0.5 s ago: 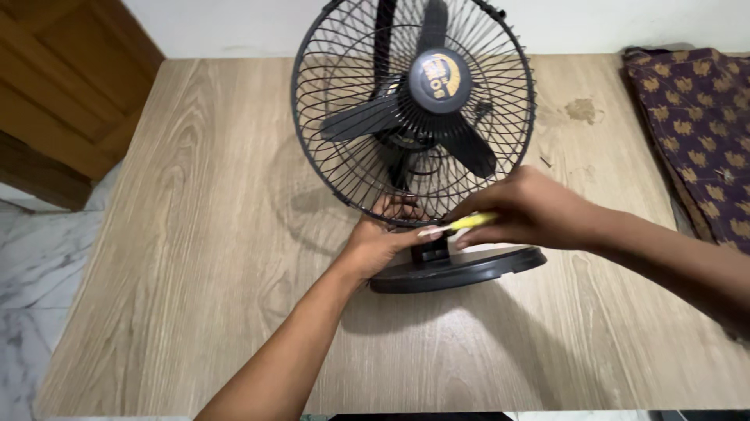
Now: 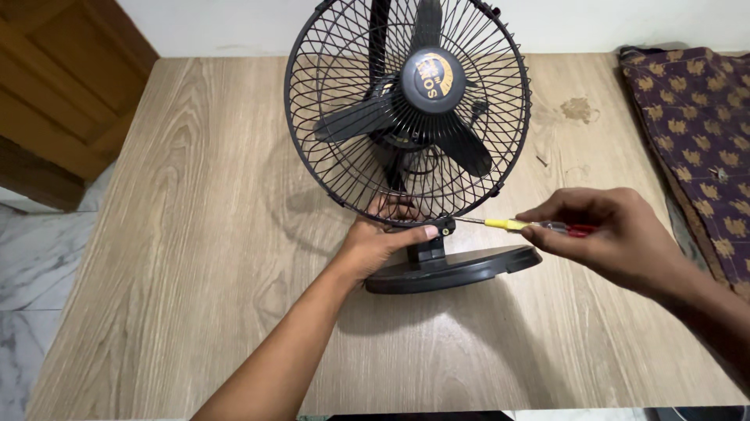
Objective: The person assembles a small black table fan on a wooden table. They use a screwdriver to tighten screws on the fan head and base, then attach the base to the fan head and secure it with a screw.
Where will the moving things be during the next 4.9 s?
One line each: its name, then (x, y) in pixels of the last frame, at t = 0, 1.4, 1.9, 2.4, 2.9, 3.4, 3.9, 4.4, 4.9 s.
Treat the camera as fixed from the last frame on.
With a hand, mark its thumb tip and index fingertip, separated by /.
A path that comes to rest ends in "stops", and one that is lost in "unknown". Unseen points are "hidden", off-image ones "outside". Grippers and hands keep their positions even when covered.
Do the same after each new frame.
red and yellow screwdriver: (527, 226) (505, 234) (503, 229) (516, 225) (516, 230) (513, 235) (502, 229) stops
left hand: (431, 233)/(414, 209) (424, 233)/(410, 212) (411, 202)/(357, 155) (437, 238)/(442, 165) (437, 237)/(446, 167) (437, 239)/(443, 172) (439, 243)/(439, 172) (440, 239)/(442, 173) (439, 220)/(383, 139)
right hand: (528, 234)/(527, 227) (498, 240)/(489, 221) (496, 237)/(489, 218) (509, 241)/(506, 221) (525, 247)/(516, 216) (502, 241)/(534, 241) (511, 251)/(498, 211) (512, 246)/(500, 216) (505, 244)/(510, 220)

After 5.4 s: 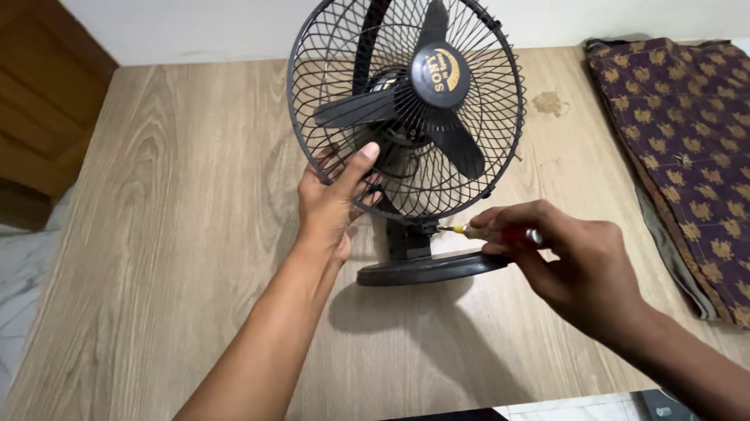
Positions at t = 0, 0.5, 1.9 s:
right hand: (499, 245)/(502, 224) (496, 251)/(487, 227) (481, 228)/(510, 224)

